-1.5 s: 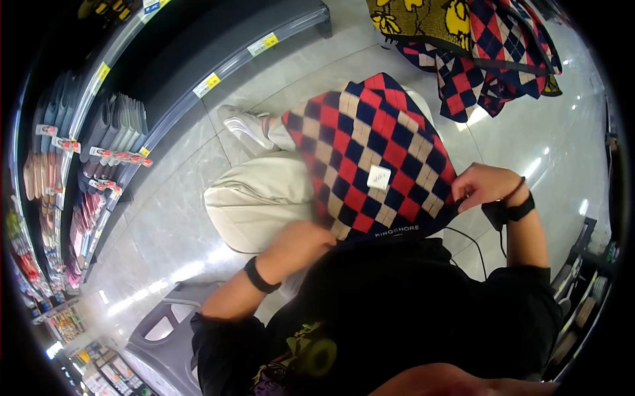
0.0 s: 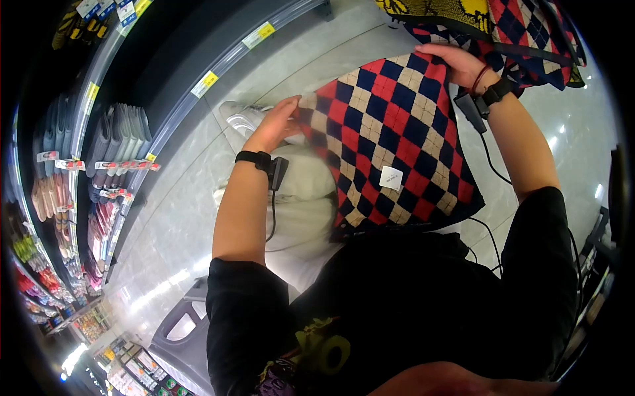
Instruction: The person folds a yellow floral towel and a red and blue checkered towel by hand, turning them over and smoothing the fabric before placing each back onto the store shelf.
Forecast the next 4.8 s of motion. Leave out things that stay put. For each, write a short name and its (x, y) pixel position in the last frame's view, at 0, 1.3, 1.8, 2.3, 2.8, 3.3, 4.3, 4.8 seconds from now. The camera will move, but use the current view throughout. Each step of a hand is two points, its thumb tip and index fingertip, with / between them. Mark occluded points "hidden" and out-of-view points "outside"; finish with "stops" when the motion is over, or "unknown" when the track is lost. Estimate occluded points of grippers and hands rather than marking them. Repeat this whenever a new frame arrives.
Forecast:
red and blue checkered towel: (392, 144) (433, 181) (414, 173) (413, 128) (399, 125) (398, 127) (408, 123) (451, 132)
left hand: (297, 104)/(303, 100) (238, 231)/(254, 223) (324, 245)/(328, 232) (383, 143)/(368, 101) (341, 109)/(323, 99) (318, 127)/(310, 124) (423, 191)/(433, 145) (406, 214)/(428, 180)
right hand: (419, 49)/(411, 50) (589, 216)/(590, 198) (513, 202)/(516, 197) (454, 123)/(457, 98) (423, 151)/(418, 123) (423, 150)/(419, 120) (471, 136)/(456, 136) (529, 152)/(518, 126)

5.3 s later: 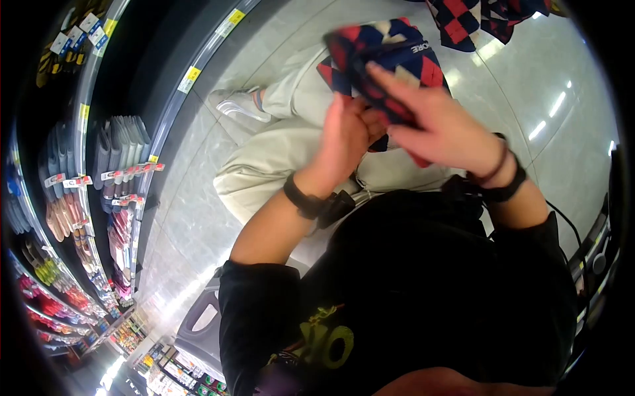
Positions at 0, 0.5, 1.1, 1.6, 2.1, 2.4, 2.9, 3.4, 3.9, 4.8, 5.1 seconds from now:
red and blue checkered towel: (387, 74) (369, 93) (379, 96) (379, 101) (375, 95) (378, 93) (255, 139) (220, 207) (247, 187) (240, 210) (238, 215)
left hand: (340, 90)/(385, 87) (348, 89)/(338, 79) (326, 55)/(321, 57) (327, 68)/(334, 64) (340, 83)/(345, 68) (340, 77)/(342, 61) (166, 142)/(157, 114) (156, 269)/(150, 261) (224, 261)/(217, 252) (224, 270)/(220, 266) (229, 274)/(224, 269)
right hand: (403, 129)/(377, 77) (394, 128)/(377, 97) (407, 64)/(407, 42) (384, 79)/(382, 66) (383, 66)/(389, 55) (382, 59)/(386, 44) (342, 120)/(344, 100) (265, 145)/(264, 138) (270, 133)/(269, 130) (287, 114)/(283, 110) (284, 117)/(274, 118)

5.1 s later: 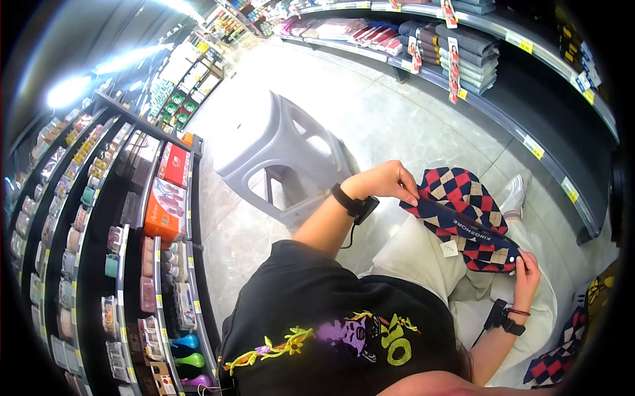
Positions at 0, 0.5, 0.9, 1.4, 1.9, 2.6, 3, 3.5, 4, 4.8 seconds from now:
red and blue checkered towel: (461, 218) (458, 218) (457, 218) (484, 182) (506, 162) (446, 239) (446, 236) (451, 235) (455, 235) (451, 240)
left hand: (413, 204)/(416, 198) (416, 209)/(411, 200) (416, 208)/(405, 195) (428, 134)/(414, 126) (440, 81)/(438, 71) (368, 241)/(380, 231) (416, 191)/(423, 186) (435, 179)/(437, 178) (440, 175)/(442, 174) (437, 181)/(436, 185)
right hand: (520, 259)/(520, 250) (517, 258)/(516, 251) (511, 261)/(512, 251) (575, 212)/(576, 210) (590, 165)/(596, 166) (482, 336)/(490, 328) (504, 259)/(508, 259) (506, 252)/(508, 253) (505, 256)/(508, 256) (492, 255)/(496, 254)

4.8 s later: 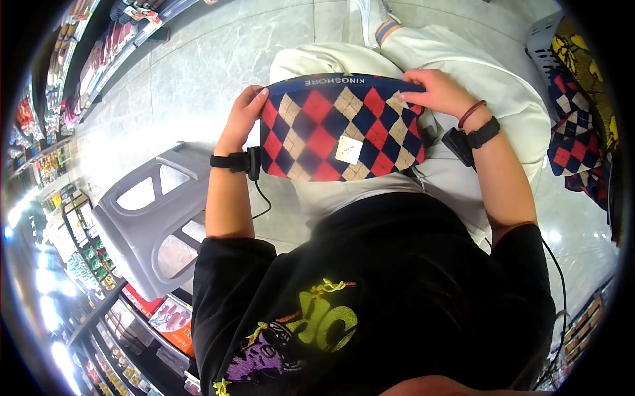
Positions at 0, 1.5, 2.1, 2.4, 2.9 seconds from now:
red and blue checkered towel: (342, 127) (316, 123) (329, 98) (331, 97) (337, 95)
left hand: (264, 91)/(268, 93) (262, 195)/(257, 190) (291, 120)/(296, 116) (289, 111)/(292, 107) (297, 107)/(302, 101)
right hand: (405, 96)/(407, 88) (363, 153)/(326, 149) (374, 91)/(368, 86) (376, 90)/(372, 93) (388, 91)/(375, 93)

